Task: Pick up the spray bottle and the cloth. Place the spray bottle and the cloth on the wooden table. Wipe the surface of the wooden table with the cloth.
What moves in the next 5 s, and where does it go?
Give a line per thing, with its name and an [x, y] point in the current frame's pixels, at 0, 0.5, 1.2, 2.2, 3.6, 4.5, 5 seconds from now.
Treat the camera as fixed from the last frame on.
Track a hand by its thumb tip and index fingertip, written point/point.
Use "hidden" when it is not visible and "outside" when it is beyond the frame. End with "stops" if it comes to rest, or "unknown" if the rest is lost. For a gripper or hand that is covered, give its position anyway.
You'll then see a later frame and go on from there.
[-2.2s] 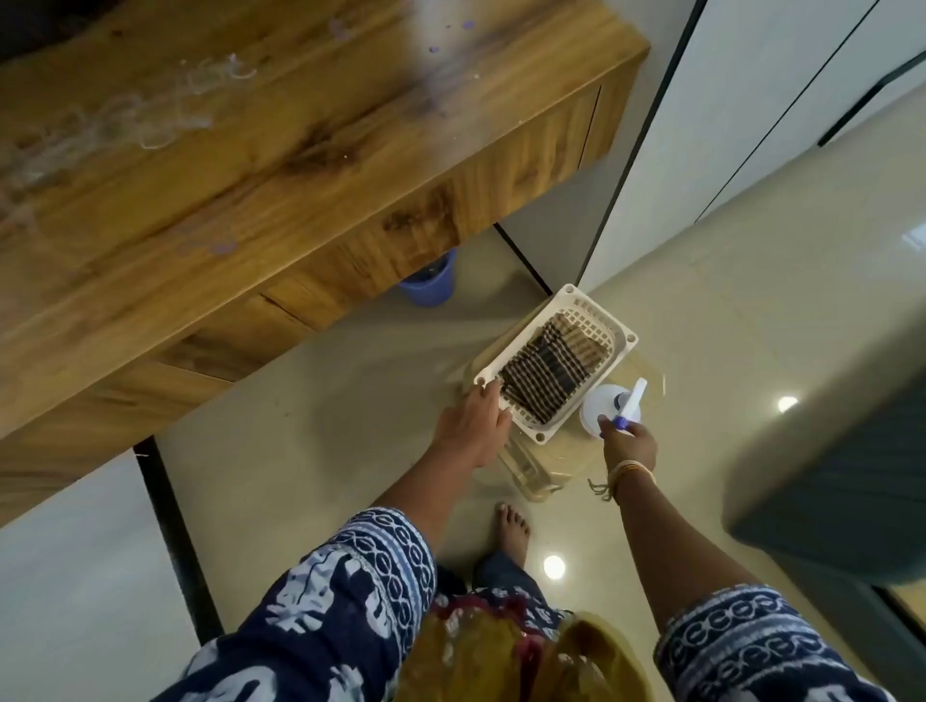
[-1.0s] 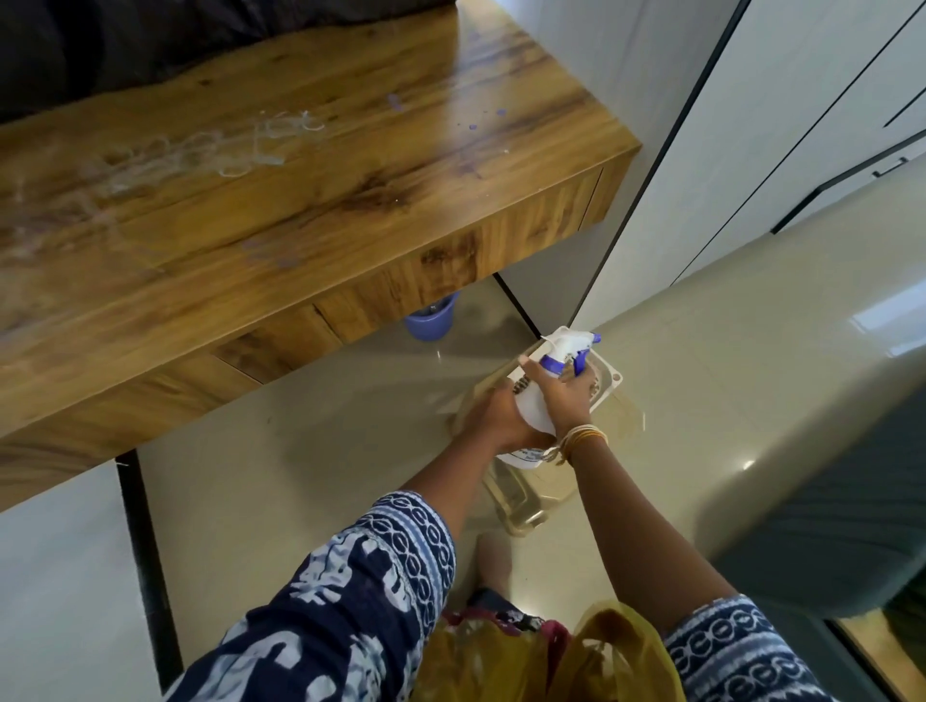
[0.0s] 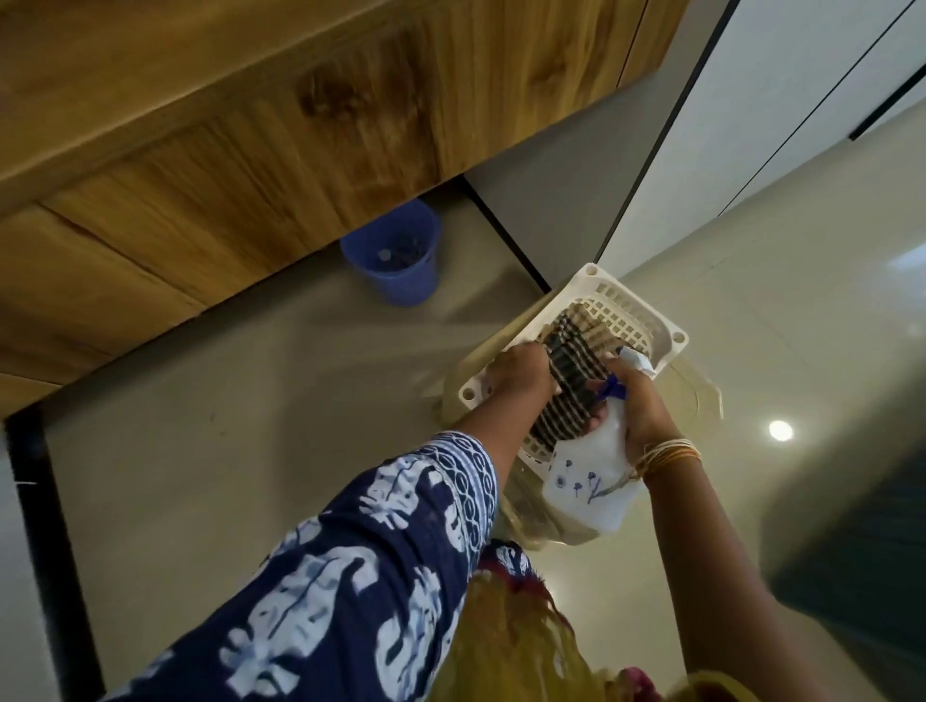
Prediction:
white spray bottle with blue trigger: [600, 452] [561, 382] outside outside outside outside outside
black and beige checked cloth: [573, 373] [478, 293] hidden outside outside outside outside
left hand: [546, 381]/[521, 351] [486, 272]/[499, 263] unknown
right hand: [604, 362]/[586, 388] [556, 196]/[527, 238] unknown

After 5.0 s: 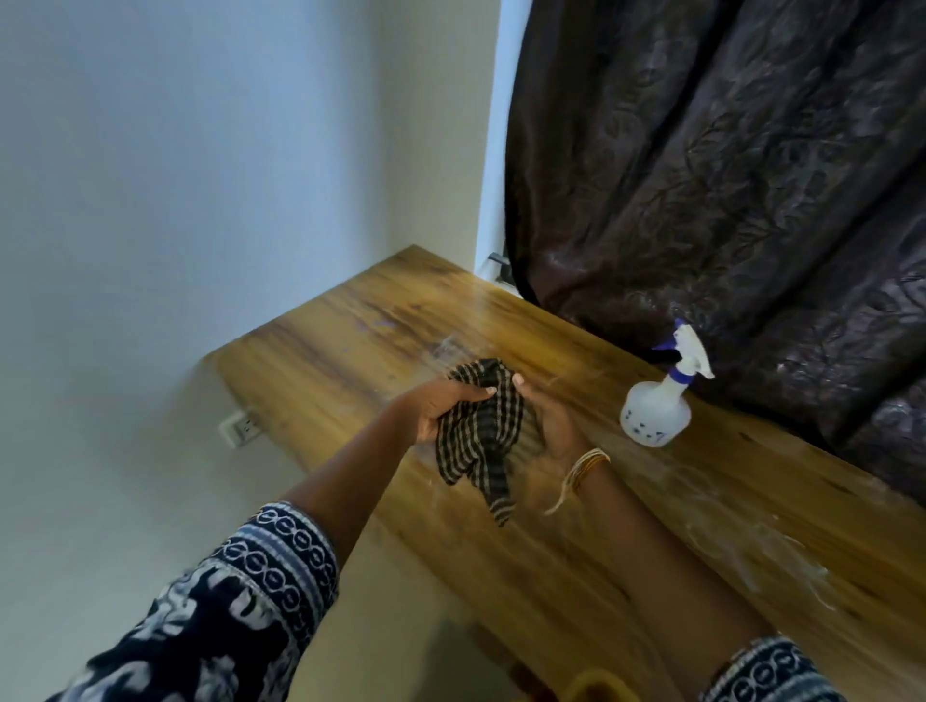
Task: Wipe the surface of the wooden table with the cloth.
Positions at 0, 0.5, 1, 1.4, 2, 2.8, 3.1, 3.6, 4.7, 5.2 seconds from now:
black and beige checked cloth: [480, 430] [428, 380] [423, 297] [433, 311] [397, 279] [401, 266] [411, 269] [421, 260] [302, 326] [372, 292]
left hand: [500, 396]/[495, 401] [344, 365]/[344, 363] [289, 332]/[296, 328] [324, 317]/[327, 300] [328, 317]/[331, 300] [328, 317]/[332, 300] [328, 318]/[332, 300] [328, 316]/[332, 298] [235, 369]/[225, 357] [231, 369]/[223, 354]
right hand: [506, 380]/[486, 385] [425, 340]/[423, 348] [387, 299]/[421, 280] [391, 305]/[412, 295] [361, 295]/[362, 281] [383, 283]/[382, 267] [377, 273]/[386, 262] [398, 263]/[409, 253] [286, 347]/[273, 333] [338, 300]/[351, 286]

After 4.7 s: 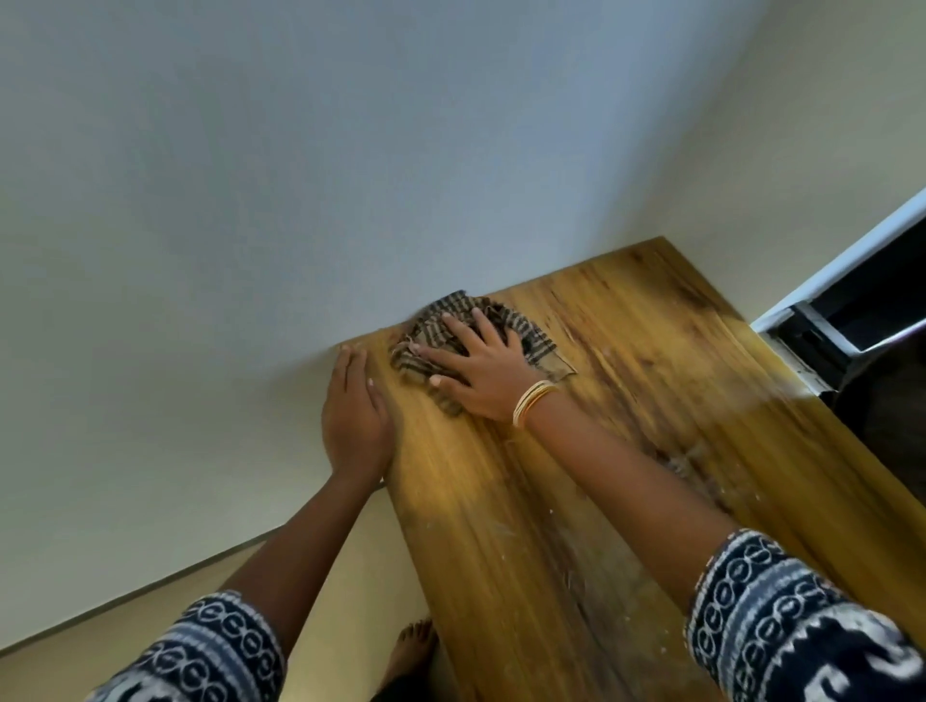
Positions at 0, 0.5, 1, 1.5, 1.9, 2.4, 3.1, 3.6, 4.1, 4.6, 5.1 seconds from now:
black and beige checked cloth: [472, 344] [585, 313] [630, 326] [459, 443] [711, 369] [493, 362] [546, 435] [626, 454] [802, 481] [525, 661] [751, 552]
left hand: [369, 382]/[361, 354] [363, 384]/[360, 351] [365, 386]/[359, 350] [362, 385]/[361, 350] [361, 386]/[358, 352] [363, 386]/[342, 352] [362, 430]/[354, 412] [407, 474]/[378, 439] [418, 515]/[407, 455] [418, 516]/[407, 458] [447, 588]/[439, 508]
right hand: [442, 374]/[431, 338] [533, 310]/[554, 287] [605, 343]/[626, 318] [448, 503]/[421, 459] [677, 374]/[696, 354] [515, 385]/[511, 350] [547, 469]/[537, 424] [573, 500]/[576, 450] [769, 490]/[781, 457] outside/[509, 655] [695, 560]/[710, 521]

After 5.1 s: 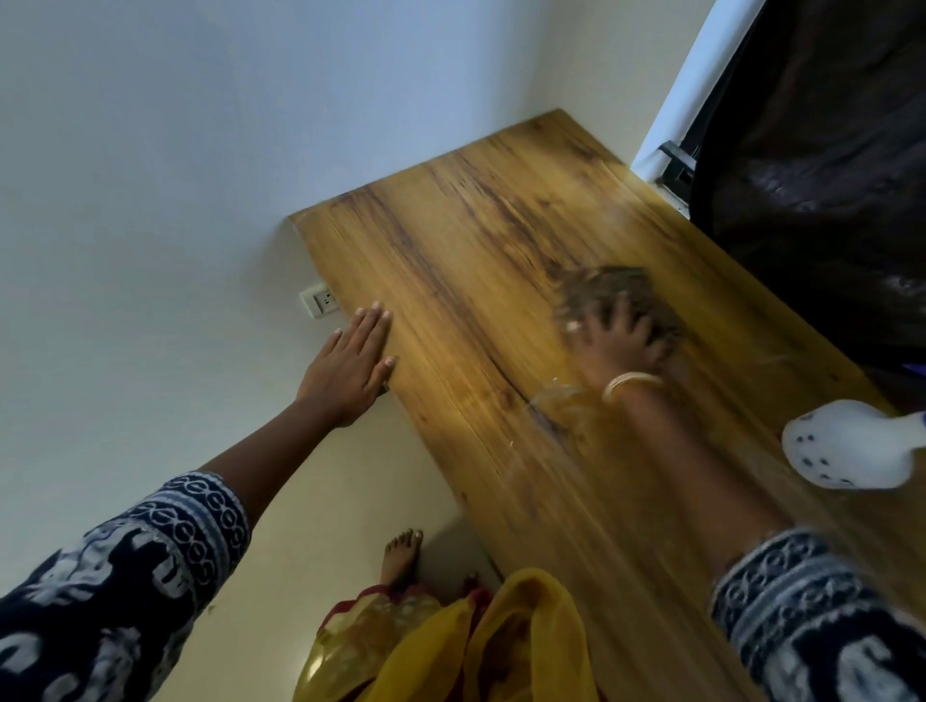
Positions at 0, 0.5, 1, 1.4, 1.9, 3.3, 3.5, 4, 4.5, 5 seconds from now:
black and beige checked cloth: [616, 311] [646, 325] [492, 441] [721, 342] [496, 384] [488, 440] [614, 360] [515, 453] [736, 363] [637, 325]
left hand: [393, 357]/[382, 312] [400, 386]/[399, 341] [401, 388]/[400, 342] [399, 388]/[400, 341] [400, 386]/[401, 342] [401, 382]/[398, 340] [415, 392]/[410, 347] [441, 451]/[452, 404] [442, 454]/[453, 405] [417, 396]/[408, 344]
right hand: [577, 322]/[592, 302] [646, 348]/[650, 319] [482, 498]/[467, 459] [691, 346]/[711, 329] [518, 395]/[505, 363] [496, 486]/[477, 449] [641, 392]/[640, 357] [498, 514]/[486, 468] [687, 367]/[712, 350] [624, 320]/[652, 306]

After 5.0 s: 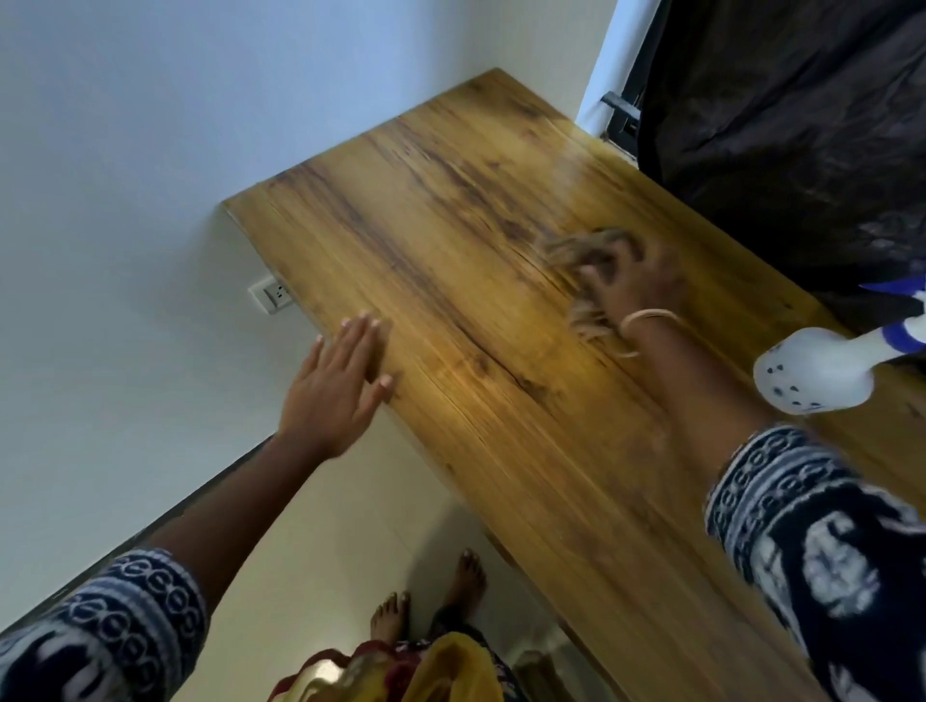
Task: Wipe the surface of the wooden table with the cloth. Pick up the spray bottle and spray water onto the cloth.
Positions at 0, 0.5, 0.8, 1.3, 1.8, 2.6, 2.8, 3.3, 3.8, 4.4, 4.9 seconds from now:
white spray bottle with blue trigger: [839, 362] [839, 362] [839, 362] [839, 362] [839, 362] [851, 356] [843, 356] [768, 401] [798, 492] [841, 507] [848, 519]
black and beige checked cloth: [602, 278] [444, 309] [577, 211] [482, 388] [694, 283] [648, 367] [648, 367] [649, 376] [731, 337] [757, 323] [756, 324]
left hand: [389, 374]/[372, 322] [370, 354]/[333, 308] [371, 353]/[334, 307] [404, 335]/[380, 298] [499, 331]/[507, 305] [597, 317]/[616, 294] [585, 317]/[606, 291] [680, 366]/[613, 303] [756, 297]/[738, 310] [778, 292]/[753, 290] [778, 293]/[758, 290]
right hand: [589, 274]/[614, 258] [415, 339]/[394, 311] [567, 218]/[567, 194] [477, 418]/[449, 396] [669, 292]/[675, 265] [823, 327]/[910, 362] [871, 323]/[901, 337] [834, 312]/[812, 349] [830, 357]/[802, 367] [882, 359]/[846, 368] [887, 370]/[846, 393]

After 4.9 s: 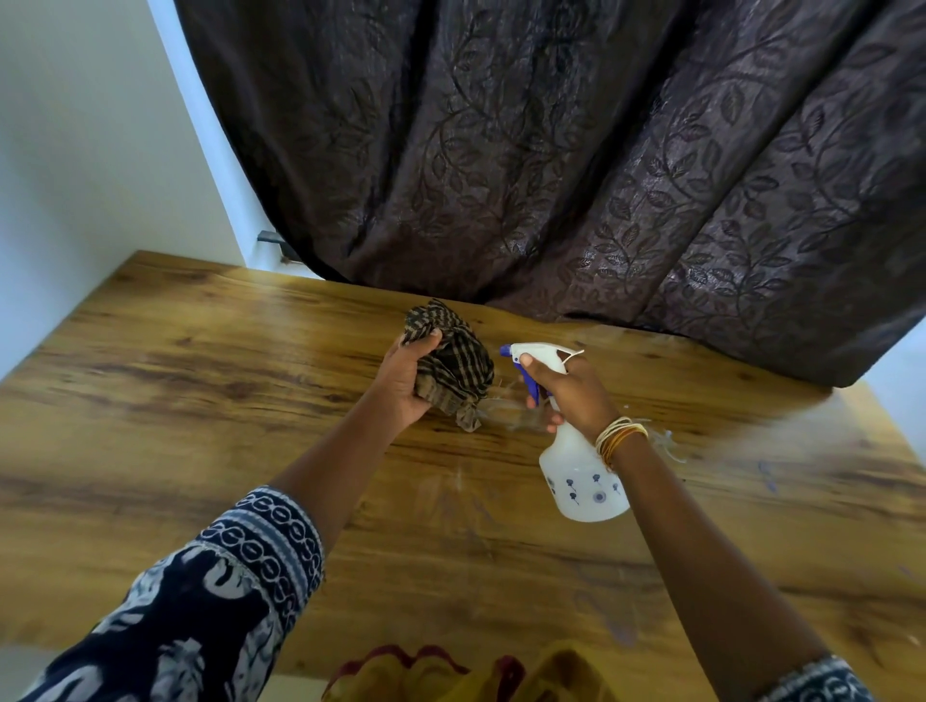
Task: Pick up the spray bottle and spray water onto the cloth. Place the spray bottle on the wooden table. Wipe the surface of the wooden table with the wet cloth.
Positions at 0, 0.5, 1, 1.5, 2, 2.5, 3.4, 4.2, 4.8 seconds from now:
white spray bottle with blue trigger: [576, 450] [578, 449] [553, 442] [362, 338] [282, 329] stops
black and beige checked cloth: [450, 363] [450, 362] [427, 359] [231, 380] [176, 412] [345, 439] [509, 494] [472, 503] [456, 493]
left hand: [447, 337]/[441, 335] [447, 334]/[444, 334] [414, 330]/[416, 331] [213, 350]/[242, 362] [161, 376]/[190, 387] [329, 405]/[342, 394] [415, 539]/[389, 493] [401, 544]/[385, 497] [398, 541]/[383, 499]
right hand: [523, 355]/[520, 377] [529, 356]/[519, 367] [505, 350]/[494, 359] [324, 272]/[320, 259] [240, 294]/[258, 288] [327, 424]/[320, 426] [457, 560]/[438, 511] [455, 514]/[424, 483] [443, 510]/[410, 477]

